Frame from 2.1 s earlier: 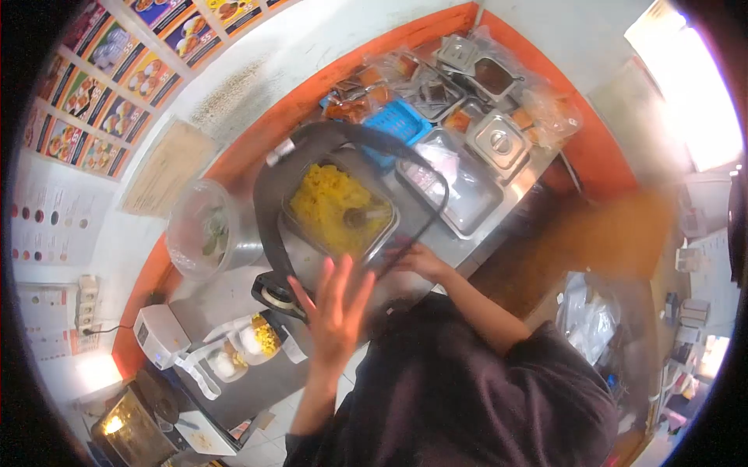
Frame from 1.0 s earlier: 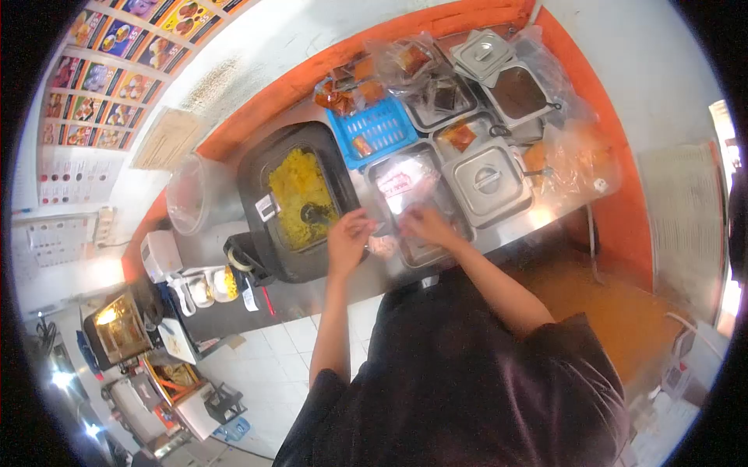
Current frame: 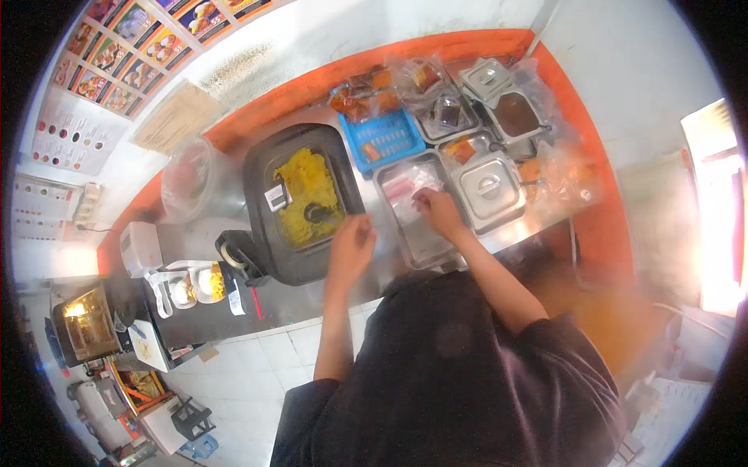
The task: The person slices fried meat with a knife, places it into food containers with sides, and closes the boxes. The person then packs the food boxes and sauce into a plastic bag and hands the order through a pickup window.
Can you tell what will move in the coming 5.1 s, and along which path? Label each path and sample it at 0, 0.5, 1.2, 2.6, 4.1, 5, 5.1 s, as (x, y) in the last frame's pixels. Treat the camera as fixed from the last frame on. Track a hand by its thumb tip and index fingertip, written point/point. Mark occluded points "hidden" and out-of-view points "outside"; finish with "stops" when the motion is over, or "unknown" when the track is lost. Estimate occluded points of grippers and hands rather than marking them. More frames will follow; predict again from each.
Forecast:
small clear sauce pouch: (379, 239) (446, 200) (533, 170) hidden (514, 117) (539, 92) (539, 91)
black sauce ladle: (535, 130) (535, 130) hidden hidden (517, 137) (552, 84) (552, 83)
left hand: (371, 233)/(369, 218) (458, 204)/(455, 192) (538, 164)/(536, 158) (537, 135)/(535, 129) (520, 129)/(508, 100) (552, 100)/(532, 74) (552, 98)/(531, 72)
right hand: (421, 202)/(420, 196) (493, 184)/(499, 169) (538, 172)/(529, 160) (554, 137)/(550, 141) (551, 122)/(548, 123) (601, 83)/(597, 83) (602, 84)/(599, 82)

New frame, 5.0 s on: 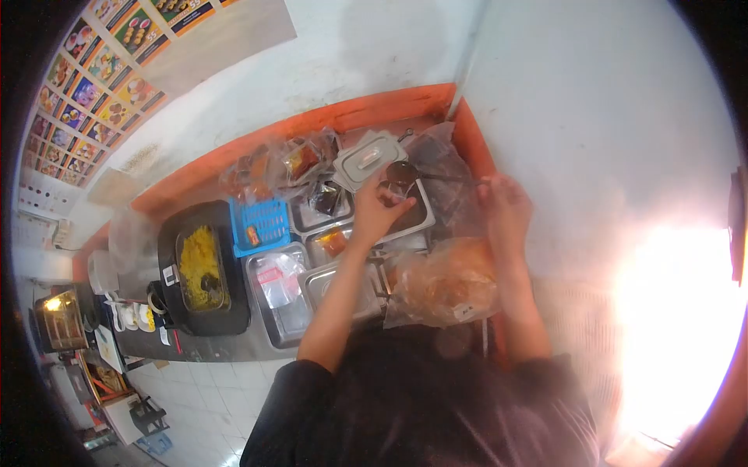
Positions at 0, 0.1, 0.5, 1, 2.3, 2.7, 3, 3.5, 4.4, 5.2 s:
small clear sauce pouch: (395, 194) (394, 193) (394, 189) (392, 195) (345, 272) (283, 295) (187, 321) (114, 329) hidden hidden
small clear sauce pouch: hidden hidden hidden hidden hidden hidden hidden hidden (325, 307) (347, 266)
black sauce ladle: (428, 175) (428, 175) (431, 179) (424, 193) hidden hidden hidden hidden hidden hidden
left hand: (413, 203)/(393, 167) (411, 202)/(390, 164) (413, 198)/(390, 156) (405, 206)/(386, 168) (332, 271)/(327, 248) (276, 301)/(271, 283) (185, 321)/(183, 315) (119, 328)/(109, 326) (323, 309)/(314, 298) (383, 254)/(378, 258)
right hand: (496, 178)/(493, 175) (497, 178)/(497, 173) (499, 199)/(500, 194) (468, 216)/(468, 215) (359, 268)/(363, 264) (293, 298)/(294, 292) (266, 290)/(266, 288) (222, 330)/(223, 323) (314, 316)/(319, 299) (390, 259)/(394, 257)

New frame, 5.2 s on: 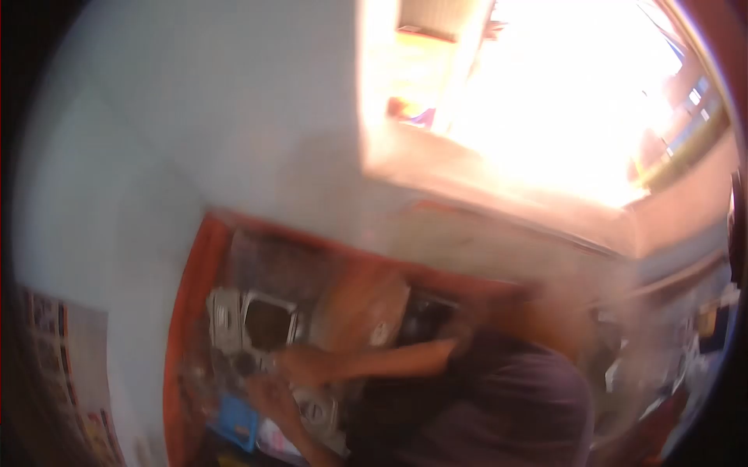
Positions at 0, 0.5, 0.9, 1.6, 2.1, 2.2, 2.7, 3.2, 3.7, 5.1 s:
small clear sauce pouch: (269, 405) (259, 384) (247, 400) (243, 399) (236, 342) (233, 339) (222, 343) (220, 347) (233, 358) hidden
black sauce ladle: hidden (274, 329) (265, 316) (284, 317) (240, 306) (236, 305) (218, 319) (214, 342) (257, 317) hidden
left hand: (273, 377)/(273, 382) (273, 382)/(251, 373) (261, 397)/(234, 392) (254, 390)/(217, 388) (249, 339)/(212, 332) (245, 334)/(208, 328) (233, 335)/(195, 331) (231, 341)/(189, 336) (249, 356)/(206, 352) unknown
right hand: (283, 373)/(285, 368) (276, 330)/(279, 319) (274, 301)/(273, 299) (290, 295)/(290, 291) (263, 273)/(261, 270) (259, 271)/(257, 268) (241, 282)/(239, 276) (247, 314)/(248, 308) (298, 304)/(296, 301) unknown

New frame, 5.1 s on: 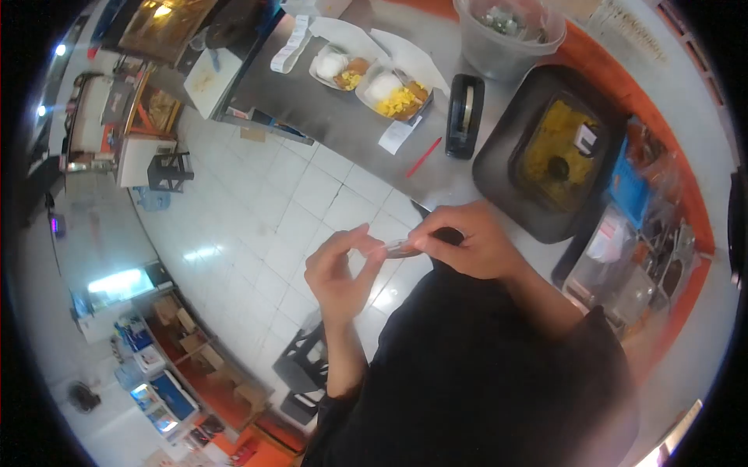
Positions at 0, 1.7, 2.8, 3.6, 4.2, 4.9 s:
left hand: (381, 249)/(367, 231) (362, 79)/(365, 65) (398, 299)/(407, 295) (474, 343)/(478, 320) (384, 371)/(381, 359) (350, 430)/(359, 427)
right hand: (422, 241)/(418, 236) (338, 271)/(340, 276) (296, 386)/(299, 384) (305, 394)/(305, 390) (341, 439)/(340, 435) (327, 413)/(332, 412)

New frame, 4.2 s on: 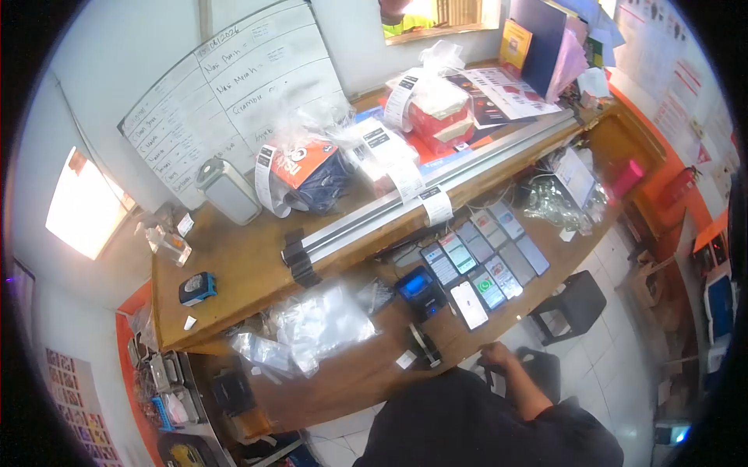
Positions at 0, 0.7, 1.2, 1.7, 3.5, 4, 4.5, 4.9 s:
left hand: (363, 425)/(371, 426) (417, 408)/(412, 398) (405, 409)/(408, 415) (391, 407)/(395, 420) (394, 428)/(393, 427) outside outside unknown
right hand: (480, 351)/(481, 355) (508, 353)/(503, 347) (513, 351)/(507, 341) (517, 347)/(509, 342) (485, 36)/(482, 15) (417, 39)/(418, 23) (304, 77)/(307, 39) outside

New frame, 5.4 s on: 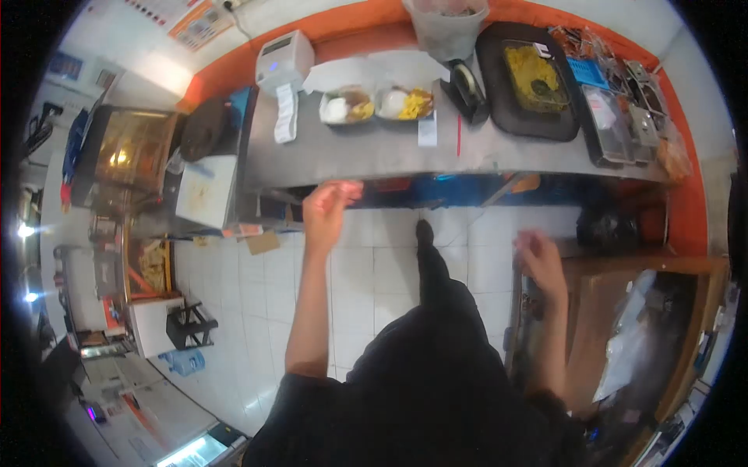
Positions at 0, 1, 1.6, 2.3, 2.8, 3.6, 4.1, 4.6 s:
orange Mang Katsu food box: (347, 106) (347, 106) (347, 106) (338, 109) (337, 120) (332, 124) (339, 134) (343, 130)
red pen: (458, 135) (435, 135) (441, 137) (448, 143) (452, 147) stops
left hand: (354, 194)/(355, 189) (410, 154)/(416, 135) (400, 145)/(405, 131) (307, 120)/(284, 108) (318, 130)/(312, 115) (317, 129)/(302, 116) (318, 151)/(313, 128) (332, 134)/(332, 113)
right hand: (520, 244)/(518, 236) (432, 120)/(431, 129) (434, 127)/(436, 129) (331, 67)/(326, 55) (345, 123)/(337, 104) (336, 113)/(343, 95) (352, 132)/(340, 112) (356, 132)/(353, 115)

